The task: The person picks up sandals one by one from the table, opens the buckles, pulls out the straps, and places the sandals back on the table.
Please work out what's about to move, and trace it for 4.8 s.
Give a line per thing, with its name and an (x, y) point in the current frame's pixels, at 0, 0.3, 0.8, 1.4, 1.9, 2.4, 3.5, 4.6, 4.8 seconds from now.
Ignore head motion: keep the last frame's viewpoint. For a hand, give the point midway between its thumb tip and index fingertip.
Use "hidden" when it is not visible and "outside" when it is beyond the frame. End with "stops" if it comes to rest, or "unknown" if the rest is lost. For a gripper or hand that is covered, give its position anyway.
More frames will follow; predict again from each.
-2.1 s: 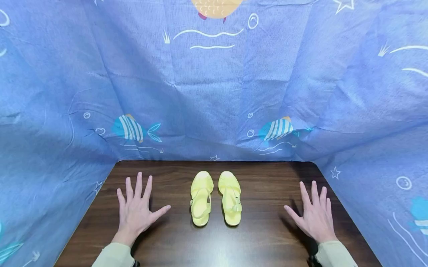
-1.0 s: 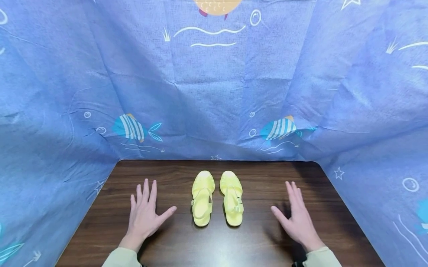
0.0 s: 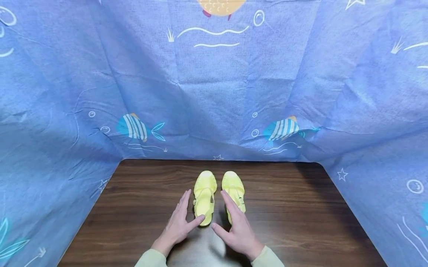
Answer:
yellow sandal: (205, 198) (205, 198) (205, 198) (206, 203) (206, 209) (205, 213) stops
left hand: (196, 204) (198, 207) (200, 215) (199, 219) (199, 228) (199, 233) (195, 227) stops
right hand: (217, 210) (210, 213) (208, 215) (208, 220) (207, 229) (207, 234) (196, 217) (199, 227) (199, 227)

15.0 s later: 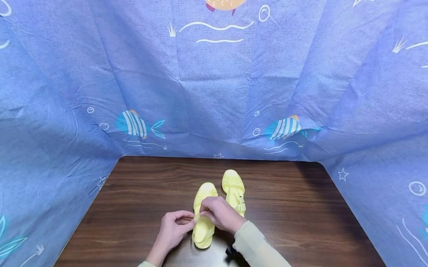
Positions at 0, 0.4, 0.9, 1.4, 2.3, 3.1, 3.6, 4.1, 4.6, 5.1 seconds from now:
yellow sandal: (205, 214) (205, 215) (205, 214) (204, 214) (205, 214) (204, 214) (205, 214) (204, 209) (203, 199) (203, 195)
left hand: (194, 222) (195, 222) (196, 222) (195, 222) (194, 221) (194, 233) (198, 235) (199, 230) (198, 217) (199, 211)
right hand: (200, 217) (196, 220) (198, 219) (201, 217) (197, 226) (203, 224) (206, 232) (204, 227) (204, 214) (205, 209)

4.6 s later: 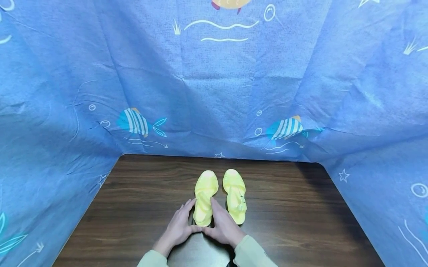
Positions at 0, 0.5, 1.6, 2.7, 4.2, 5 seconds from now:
yellow sandal: (235, 196) (235, 196) (235, 196) (236, 196) (236, 211) (236, 211)
left hand: (199, 216) (200, 210) (210, 245) (231, 212) (231, 221) (239, 215)
right hand: (205, 213) (206, 208) (222, 245) (240, 212) (248, 218) (241, 220)

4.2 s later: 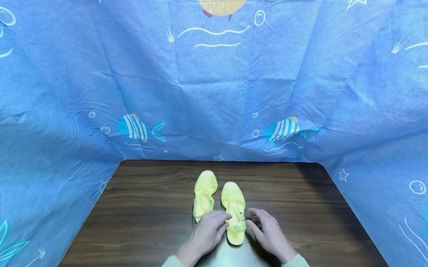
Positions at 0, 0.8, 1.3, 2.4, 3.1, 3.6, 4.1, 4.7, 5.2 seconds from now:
left hand: (229, 223) (238, 217) (245, 224) (243, 224) (243, 223) (244, 223) (247, 221) (246, 216) (243, 214)

